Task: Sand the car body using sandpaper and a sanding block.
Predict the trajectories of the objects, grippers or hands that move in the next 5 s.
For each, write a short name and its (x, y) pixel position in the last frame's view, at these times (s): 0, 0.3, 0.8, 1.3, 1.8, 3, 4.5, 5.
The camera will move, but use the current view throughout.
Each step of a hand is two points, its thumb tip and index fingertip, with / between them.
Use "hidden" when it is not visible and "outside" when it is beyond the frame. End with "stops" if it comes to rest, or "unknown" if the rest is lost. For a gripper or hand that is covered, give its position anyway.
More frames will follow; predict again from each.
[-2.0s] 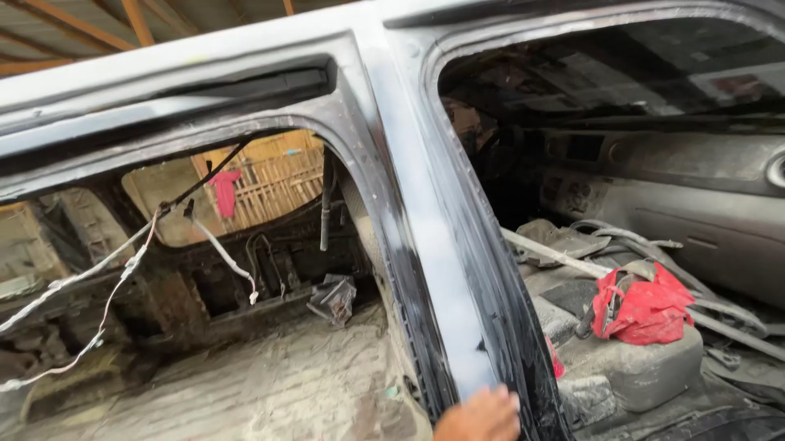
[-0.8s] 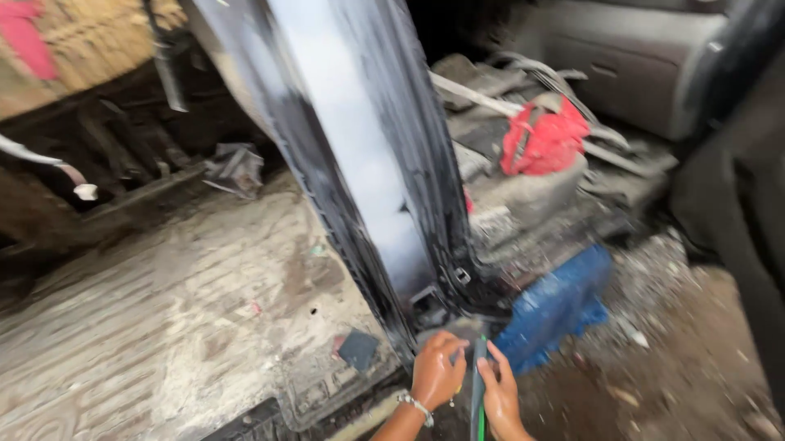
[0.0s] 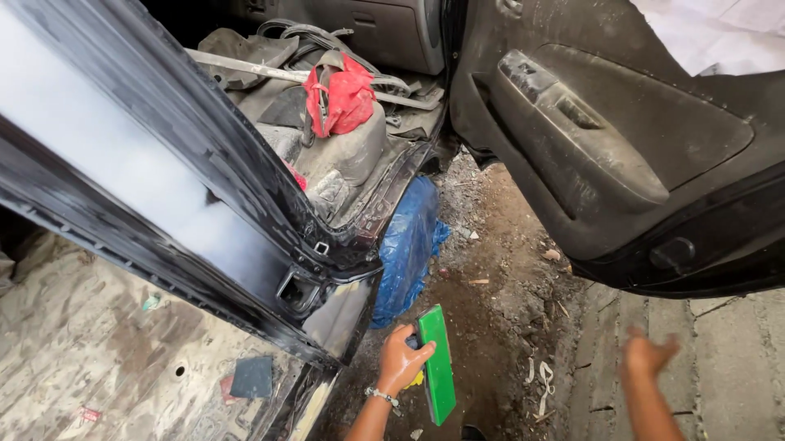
green sanding block with sandpaper: (435, 365) (450, 357) (545, 345) (670, 334) (605, 366) (420, 391) (489, 358) (462, 343)
black car door: (626, 141) (626, 141) (626, 141) (641, 123) (649, 136) (338, 159) stops
yellow and grey rag: (415, 374) (430, 364) (529, 327) hidden hidden (409, 423) (479, 360) (447, 365)
left hand: (434, 345)/(428, 334) (449, 342)/(442, 332) (551, 335)/(537, 319) (683, 332)/(675, 309) (617, 355)/(607, 337) (412, 378)/(402, 371) (471, 340)/(456, 340) (440, 353)/(427, 342)
right hand: (620, 334)/(657, 328) (640, 302)/(660, 286) (578, 312)/(582, 304) (721, 311)/(753, 302) (678, 316)/(699, 311) (428, 379)/(434, 360) (476, 328)/(465, 332) (458, 314)/(445, 322)

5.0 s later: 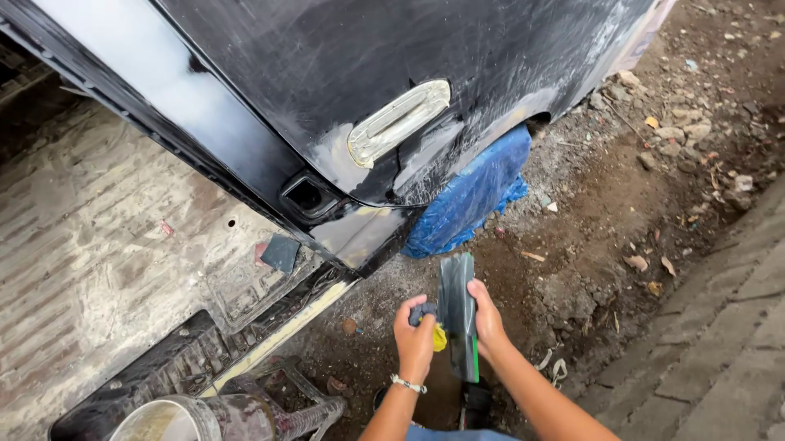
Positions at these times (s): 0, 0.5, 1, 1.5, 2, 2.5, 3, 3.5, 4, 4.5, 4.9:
green sanding block with sandpaper: (460, 316) (402, 317) (393, 324) (412, 286) (413, 231) (393, 240) (400, 280) (336, 342) (264, 436) outside outside
yellow and grey rag: (433, 331) (381, 329) (366, 316) (389, 282) (331, 169) (315, 209) (303, 240) (301, 363) outside outside outside
left hand: (431, 316)/(424, 300) (388, 287)/(394, 273) (369, 296)/(370, 275) (378, 251)/(385, 245) (340, 146)/(326, 151) outside (313, 240)/(302, 226) (284, 346)/(282, 347) outside outside outside
right hand: (469, 287)/(453, 288) (395, 298)/(401, 274) (403, 290)/(394, 288) (427, 253)/(410, 257) (404, 199)/(399, 189) (377, 215)/(370, 202) (376, 248)/(375, 261) (317, 308)/(313, 330) (233, 416)/(231, 417) outside outside

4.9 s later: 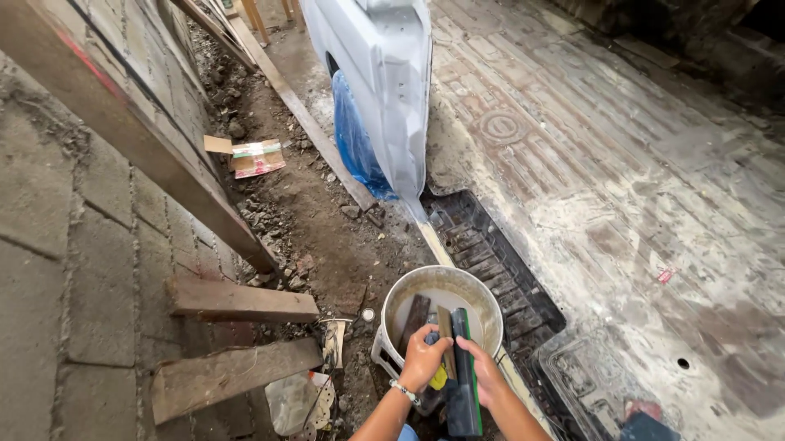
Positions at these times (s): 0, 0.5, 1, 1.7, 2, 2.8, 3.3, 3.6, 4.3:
green sanding block with sandpaper: (464, 372) (473, 356) (477, 358) (494, 377) (481, 365) (512, 352) outside outside (516, 355)
yellow and grey rag: (437, 370) (414, 342) (424, 353) (469, 363) (461, 349) (471, 320) (558, 374) (559, 381) (496, 323)
dark sandpaper sheet: (446, 341) (446, 330) (459, 302) (459, 302) (454, 303) (500, 315) (604, 406) outside (628, 434)
left hand: (449, 335)/(448, 331) (435, 318)/(430, 315) (432, 325)/(428, 327) (456, 316)/(452, 315) (450, 315)/(449, 311) (484, 305)/(493, 300) (578, 359)/(576, 359) (577, 366)/(575, 363) (472, 316)/(468, 306)
right hand: (461, 336)/(451, 335) (475, 324)/(470, 321) (478, 333)/(479, 329) (502, 352)/(503, 340) (488, 342)/(492, 333) (515, 330)/(525, 317) (625, 418)/(634, 418) outside (531, 330)/(505, 324)

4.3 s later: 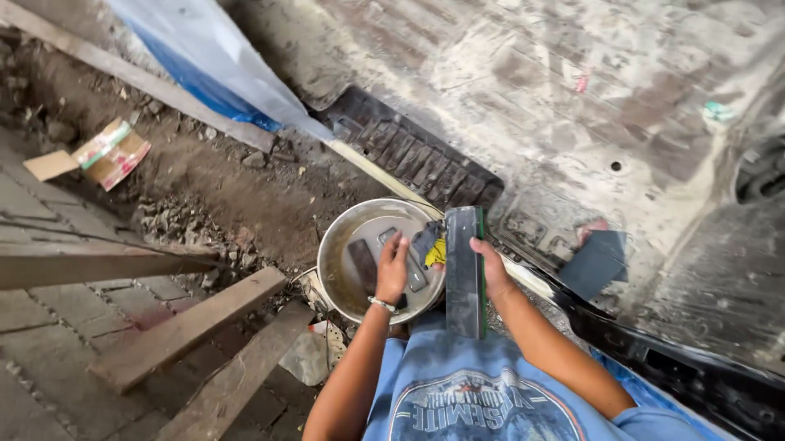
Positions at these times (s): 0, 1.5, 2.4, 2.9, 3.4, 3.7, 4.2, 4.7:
green sanding block with sandpaper: (465, 272) (454, 266) (447, 271) (445, 267) (440, 277) (442, 277) (449, 274) (441, 279)
yellow and grey rag: (434, 249) (427, 266) (422, 263) (422, 260) (415, 253) (418, 253) (423, 251) (416, 260)
red sandpaper piece: hidden hidden hidden hidden (384, 259) (373, 262) (349, 245) (352, 244)
grey sandpaper with yellow backing: hidden hidden hidden hidden (388, 280) (377, 284) (359, 281) (362, 281)
right hand: (470, 243)/(445, 243) (450, 273)/(456, 257) (443, 271)/(448, 257) (440, 262)/(443, 250) (433, 251)/(431, 246) (440, 249)/(430, 250) (451, 244)/(440, 247) (439, 250)/(431, 254)

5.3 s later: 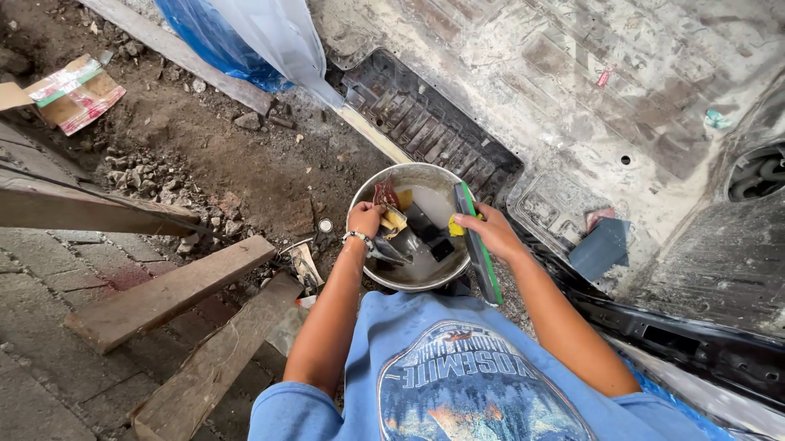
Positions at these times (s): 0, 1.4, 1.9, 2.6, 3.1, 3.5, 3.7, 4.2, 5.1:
green sanding block with sandpaper: (477, 244) (486, 244) (489, 240) (495, 231) (493, 229) (490, 230) (487, 236) (487, 245) (499, 232)
grey sandpaper with yellow backing: (394, 236) (427, 212) (432, 207) (439, 213) (436, 217) (439, 223) (444, 214) (438, 201) (427, 221)
left hand: (383, 206)/(380, 211) (391, 216)/(394, 217) (418, 227)/(408, 209) (419, 230)/(424, 220) (412, 243)/(427, 216) (412, 222)/(428, 211) (423, 218)/(433, 199) (421, 197)/(420, 193) (409, 216)/(394, 224)
right hand: (458, 217)/(464, 211) (494, 206)/(463, 201) (497, 201)/(466, 197) (513, 193)/(482, 189) (516, 192)/(484, 187) (510, 191)/(480, 188) (498, 196)/(468, 201) (492, 205)/(468, 217) (518, 196)/(482, 182)

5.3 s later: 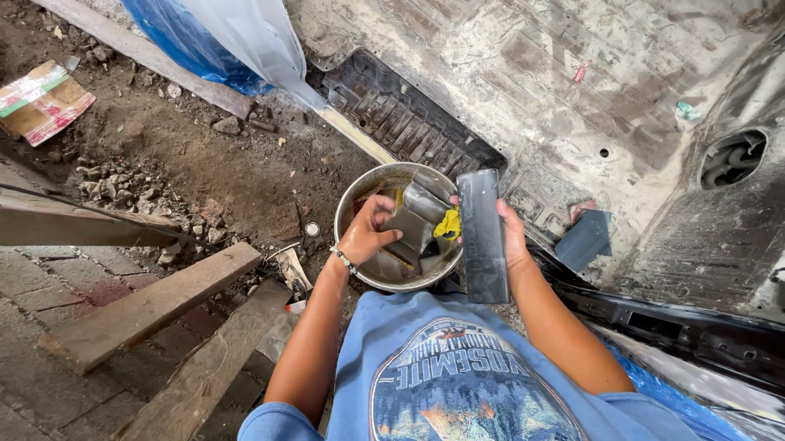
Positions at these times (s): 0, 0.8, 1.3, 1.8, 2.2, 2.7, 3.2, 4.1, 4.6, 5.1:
green sanding block with sandpaper: (483, 236) (487, 240) (484, 245) (473, 247) (472, 244) (470, 242) (458, 246) (455, 246) (443, 245) (453, 243)
grey sandpaper with yellow backing: (411, 228) (397, 191) (397, 187) (408, 197) (403, 194) (393, 179) (445, 201) (435, 212) (427, 216) (426, 211)
left hand: (401, 230)/(390, 216) (385, 199)/(384, 184) (391, 208)/(379, 169) (401, 220)/(390, 173) (400, 224)/(384, 173) (398, 207)/(366, 171) (431, 230)/(420, 181) (427, 220)/(430, 202) (419, 214)/(423, 199) (412, 210)/(417, 204)
right hand: (502, 199)/(466, 186) (509, 205)/(473, 187) (507, 207)/(470, 190) (483, 221)/(450, 208) (481, 217)/(451, 207) (481, 205)/(453, 201) (470, 205)/(449, 208) (460, 210)/(439, 213) (444, 214)/(436, 193) (444, 209)/(431, 202)

